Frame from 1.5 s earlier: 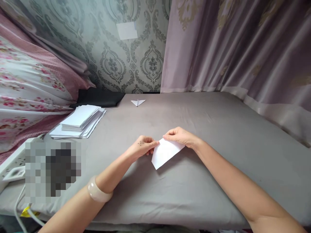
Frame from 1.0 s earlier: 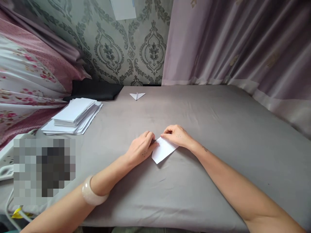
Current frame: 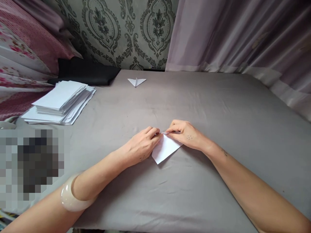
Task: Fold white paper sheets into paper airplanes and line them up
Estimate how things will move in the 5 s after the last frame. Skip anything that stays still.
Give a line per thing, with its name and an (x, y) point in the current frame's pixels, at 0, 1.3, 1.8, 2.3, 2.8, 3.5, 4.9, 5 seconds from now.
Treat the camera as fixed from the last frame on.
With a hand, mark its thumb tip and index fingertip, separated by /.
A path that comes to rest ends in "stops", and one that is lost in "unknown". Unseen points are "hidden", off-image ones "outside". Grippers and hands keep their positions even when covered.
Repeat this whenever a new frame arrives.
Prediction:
white paper sheet, partly folded: (165, 147) (163, 149) (163, 149) (165, 147) (166, 148) (165, 129) (162, 128) (162, 127)
left hand: (158, 142)/(163, 137) (158, 141)/(164, 134) (157, 141)/(163, 135) (157, 142)/(164, 135) (167, 136)/(164, 134) (160, 133)/(155, 130) (157, 138)/(159, 138) (157, 138)/(158, 139)
right hand: (168, 133)/(164, 135) (174, 137)/(168, 139) (175, 140)/(169, 139) (188, 145)/(178, 144) (200, 149)/(185, 146) (177, 131)/(168, 129) (170, 139)/(168, 144) (167, 141)/(164, 141)

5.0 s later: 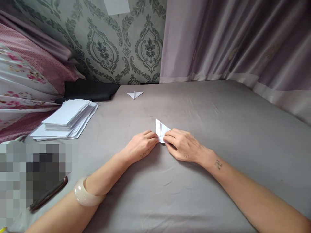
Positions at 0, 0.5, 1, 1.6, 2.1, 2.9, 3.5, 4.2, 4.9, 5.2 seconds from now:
left hand: (158, 142)/(159, 143) (157, 139)/(159, 142) (155, 142)/(160, 144) (153, 144)/(158, 145) (153, 146)/(160, 141) (154, 146)/(161, 146) (156, 146)/(162, 144) (158, 145)/(165, 143) (163, 147)/(163, 147) (161, 147)/(164, 145)
right hand: (167, 144)/(165, 144) (164, 138)/(163, 142) (163, 136)/(163, 139) (162, 135)/(163, 139) (162, 135)/(163, 139) (166, 134)/(168, 138) unknown

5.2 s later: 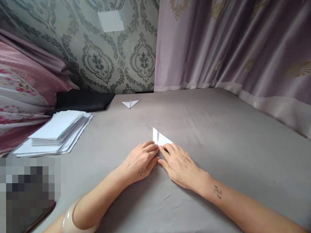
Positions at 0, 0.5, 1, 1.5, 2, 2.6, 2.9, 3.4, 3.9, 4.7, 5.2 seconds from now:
white paper sheet, partly folded: (159, 138) (160, 140) (159, 140) (161, 155) (163, 168) (165, 179) (164, 165) (162, 156) (172, 165) (161, 148) (162, 146)
left hand: (158, 157)/(161, 155) (156, 155)/(160, 151) (158, 149)/(158, 150) (155, 149)/(156, 146) (158, 152)/(159, 156) (161, 161)/(161, 157) (157, 151)/(156, 150) (155, 146)/(153, 145) (161, 155)/(159, 156) (153, 145)/(145, 156) (154, 144)/(150, 154)
right hand: (159, 161)/(159, 150) (169, 155)/(170, 150) (167, 151)/(163, 146) (159, 148)/(162, 155) (163, 155)/(161, 158) (163, 160)/(162, 167) (161, 147)/(158, 154) (157, 150)/(154, 150) (160, 158)/(161, 159) (158, 150)/(158, 155) (160, 152)/(160, 154)

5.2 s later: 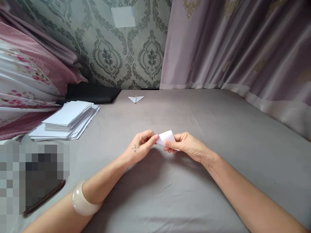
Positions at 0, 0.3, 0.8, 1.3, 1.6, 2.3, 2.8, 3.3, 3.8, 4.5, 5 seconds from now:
white paper sheet, partly folded: (166, 138) (170, 145) (163, 137) (161, 137) (158, 138) (156, 137) (158, 138) (162, 135) stops
left hand: (159, 136)/(154, 145) (162, 138)/(158, 149) (157, 136)/(153, 144) (152, 136)/(152, 135) (148, 140)/(154, 139) (153, 138)/(154, 141) (152, 136)/(153, 140) (152, 136)/(153, 140) (152, 137)/(153, 140) (151, 136)/(151, 140) (152, 137)/(152, 138)
right hand: (165, 143)/(164, 146) (164, 136)/(163, 140) (165, 136)/(166, 139) (168, 137)/(167, 137) (167, 139)/(159, 139) (159, 137)/(160, 141) (159, 133)/(162, 139) (163, 131)/(173, 135) (162, 131)/(168, 136) (162, 131)/(167, 136) (162, 132)/(170, 135)

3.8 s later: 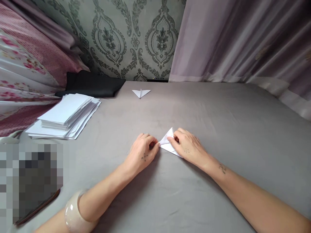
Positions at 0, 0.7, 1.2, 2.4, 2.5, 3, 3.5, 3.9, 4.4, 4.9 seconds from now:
white paper sheet, partly folded: (167, 143) (166, 142) (168, 143) (167, 145) (167, 148) (173, 148) (177, 140) (174, 140) stops
left hand: (157, 145)/(158, 148) (156, 143)/(157, 147) (158, 144)/(157, 144) (163, 144)/(165, 143) (162, 144)/(165, 143) (168, 150)/(167, 152) (170, 150)/(167, 145) (167, 143)/(164, 140) (165, 141)/(164, 142) (164, 141)/(161, 145)
right hand: (170, 137)/(177, 144) (169, 138)/(176, 144) (170, 138)/(179, 143) (174, 147)/(172, 141) (177, 148)/(174, 146) (170, 150)/(169, 151) (172, 140)/(175, 145) (170, 135)/(168, 138) (169, 135)/(167, 139) (168, 137)/(167, 142)

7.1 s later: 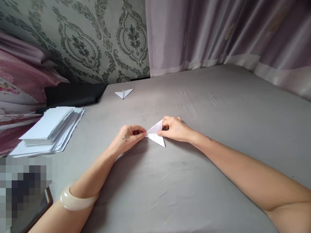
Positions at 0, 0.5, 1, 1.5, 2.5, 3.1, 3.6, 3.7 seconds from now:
white paper sheet, partly folded: (156, 133) (157, 136) (157, 138) (157, 140) (156, 138) (156, 138) (156, 137) (158, 135)
left hand: (147, 134)/(146, 136) (145, 133)/(147, 137) (144, 135)/(149, 137) (148, 135)/(143, 142) (150, 135)/(148, 136) (150, 135)/(149, 136) (151, 137)/(150, 135) (152, 136)/(152, 134)
right hand: (158, 133)/(164, 134) (159, 133)/(155, 134) (160, 134)/(155, 138) (161, 134)/(157, 139) (170, 147)/(156, 142) (169, 149)/(156, 143) (166, 143)/(164, 143) (165, 141)/(167, 134)

